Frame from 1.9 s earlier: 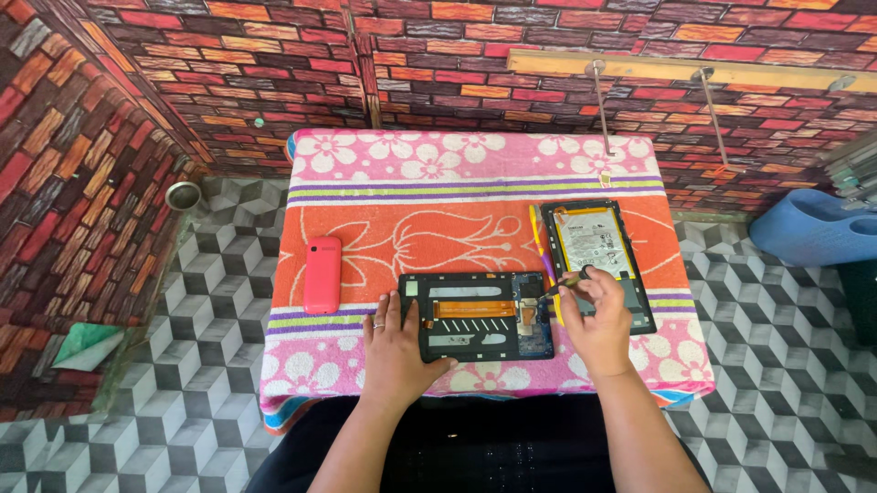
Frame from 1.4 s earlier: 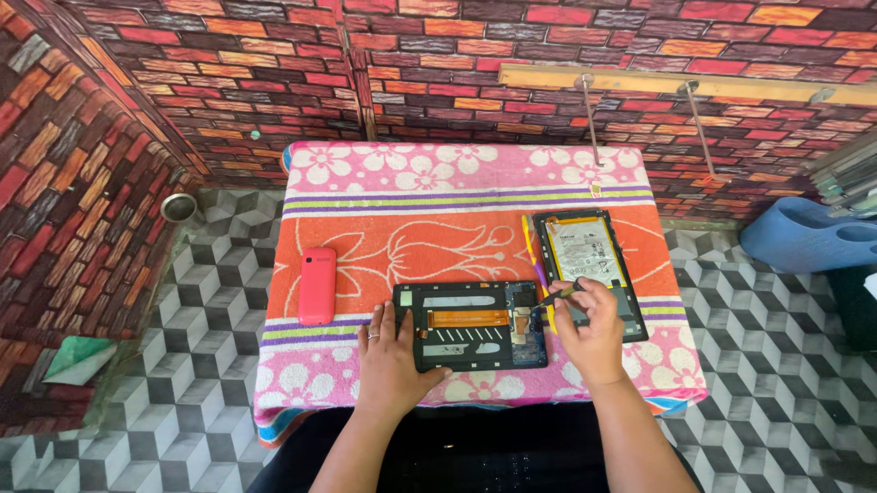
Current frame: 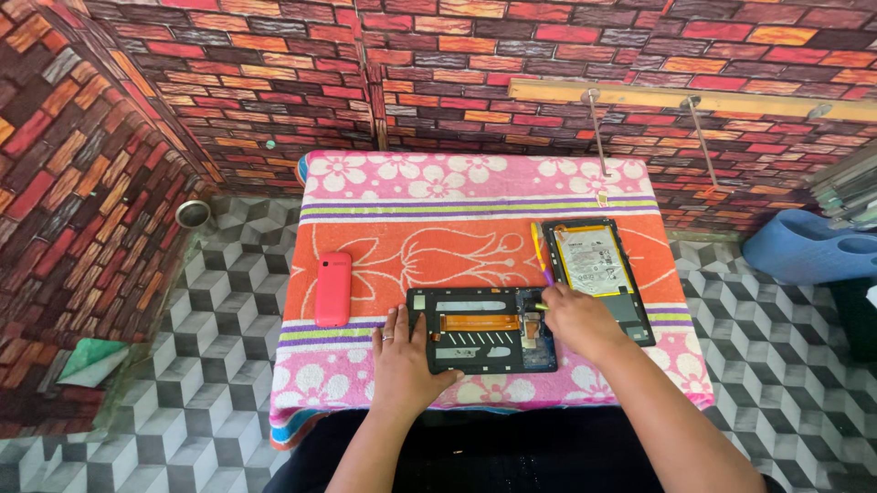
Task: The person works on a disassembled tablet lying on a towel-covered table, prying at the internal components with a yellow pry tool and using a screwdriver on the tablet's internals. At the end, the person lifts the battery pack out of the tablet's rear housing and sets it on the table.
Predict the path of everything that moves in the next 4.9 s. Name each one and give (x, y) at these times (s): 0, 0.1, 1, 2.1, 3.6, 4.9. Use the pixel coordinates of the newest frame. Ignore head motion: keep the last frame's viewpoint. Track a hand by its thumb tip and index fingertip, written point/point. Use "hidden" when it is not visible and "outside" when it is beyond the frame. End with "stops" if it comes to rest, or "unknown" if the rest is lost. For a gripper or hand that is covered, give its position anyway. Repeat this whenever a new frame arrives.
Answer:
black and yellow precision screwdriver: (544, 307) (560, 292) (545, 332) (548, 330) (556, 326) (545, 328)
left hand: (458, 377)/(417, 312) (458, 376)/(417, 310) (542, 408)/(523, 353) (542, 413)/(526, 352) stops
right hand: (551, 309)/(551, 299) (562, 301)/(567, 292) (543, 338)/(549, 330) (546, 331)/(549, 324) (549, 330)/(554, 324) (542, 334)/(546, 326)

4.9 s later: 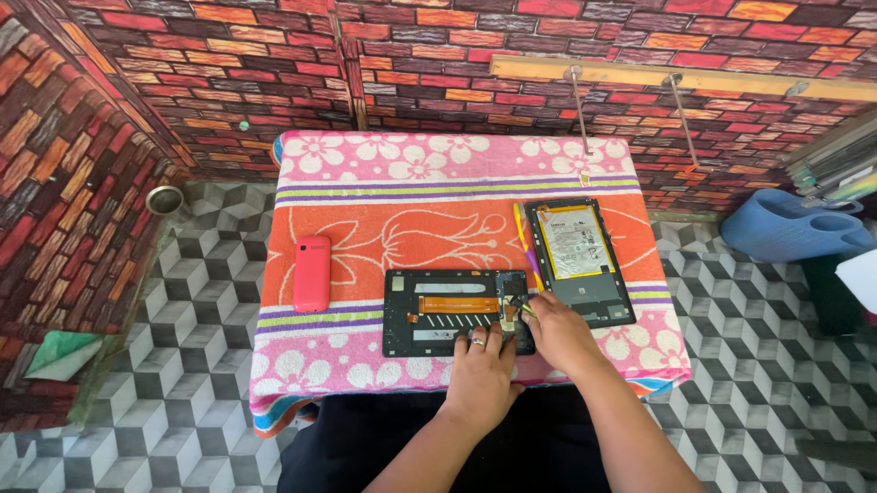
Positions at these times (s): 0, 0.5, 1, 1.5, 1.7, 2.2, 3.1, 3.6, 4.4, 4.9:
black and yellow precision screwdriver: (529, 310) (527, 306) (536, 308) (570, 306) (597, 318) (566, 312) (558, 311) (554, 311) (548, 309) (546, 309)
left hand: (520, 391)/(510, 336) (521, 392)/(512, 338) (521, 390)/(513, 337) (520, 376)/(509, 333) (519, 369)/(507, 326) stops
right hand: (526, 315)/(531, 307) (526, 313)/(529, 307) (525, 312)/(530, 308) (572, 307)/(574, 299) (605, 315)/(609, 306) (556, 314)/(558, 305) (551, 314)/(554, 304) (545, 318)/(550, 306) (537, 317)/(543, 306) (533, 317)/(541, 305)

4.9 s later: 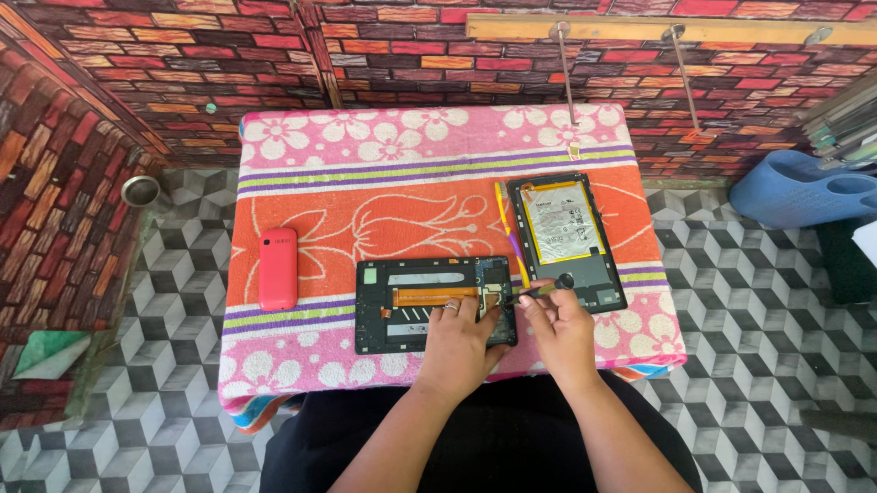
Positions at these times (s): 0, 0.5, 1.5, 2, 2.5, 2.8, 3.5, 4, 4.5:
left hand: (506, 350)/(496, 310) (507, 351)/(497, 311) (507, 351)/(496, 309) (506, 351)/(496, 309) (506, 352)/(496, 310) (505, 356)/(493, 312) (448, 347)/(418, 290) (452, 345)/(406, 283) (453, 343)/(402, 286)
right hand: (524, 300)/(533, 287) (522, 301)/(530, 288) (525, 299)/(533, 286) (524, 300)/(532, 286) (521, 300)/(529, 279) (516, 298)/(542, 268) (518, 296)/(537, 277) (531, 292)/(559, 271) (528, 291)/(554, 269)

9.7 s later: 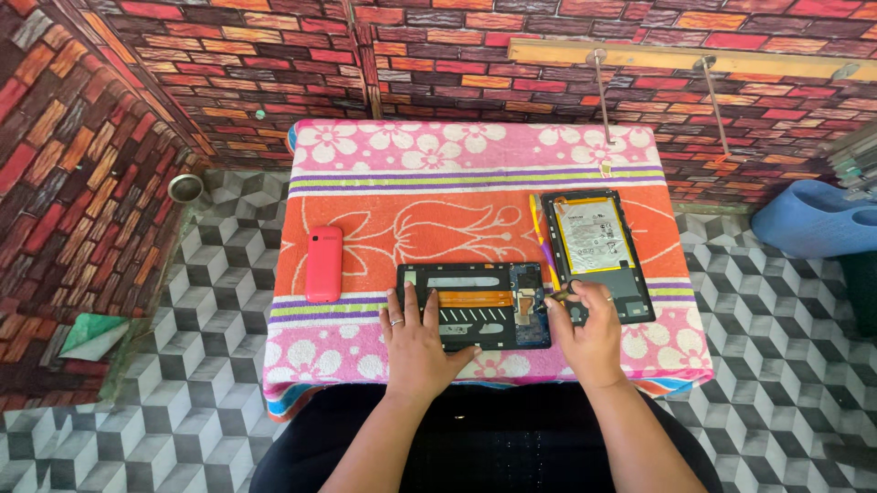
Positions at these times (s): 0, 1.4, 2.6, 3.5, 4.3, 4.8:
black and yellow precision screwdriver: (562, 294) (558, 294) (571, 294) (567, 297) (555, 297) (585, 292)
right hand: (550, 301)/(578, 282) (557, 305)/(582, 280) (570, 303)/(605, 281) (562, 308)/(593, 288) (543, 304)/(571, 288) (580, 301)/(619, 285)

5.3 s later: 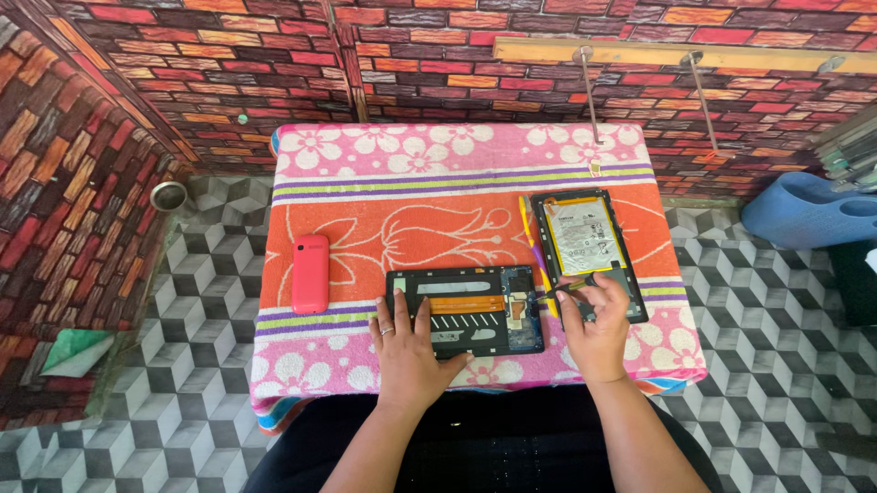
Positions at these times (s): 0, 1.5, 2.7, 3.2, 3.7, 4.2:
black and yellow precision screwdriver: (566, 288) (556, 321) (531, 311) (570, 301) (566, 286) (560, 286)
right hand: (563, 297)/(596, 277) (539, 336)/(573, 313) (516, 321)/(540, 304) (559, 313)/(594, 295) (556, 298)/(590, 279) (555, 296)/(585, 277)

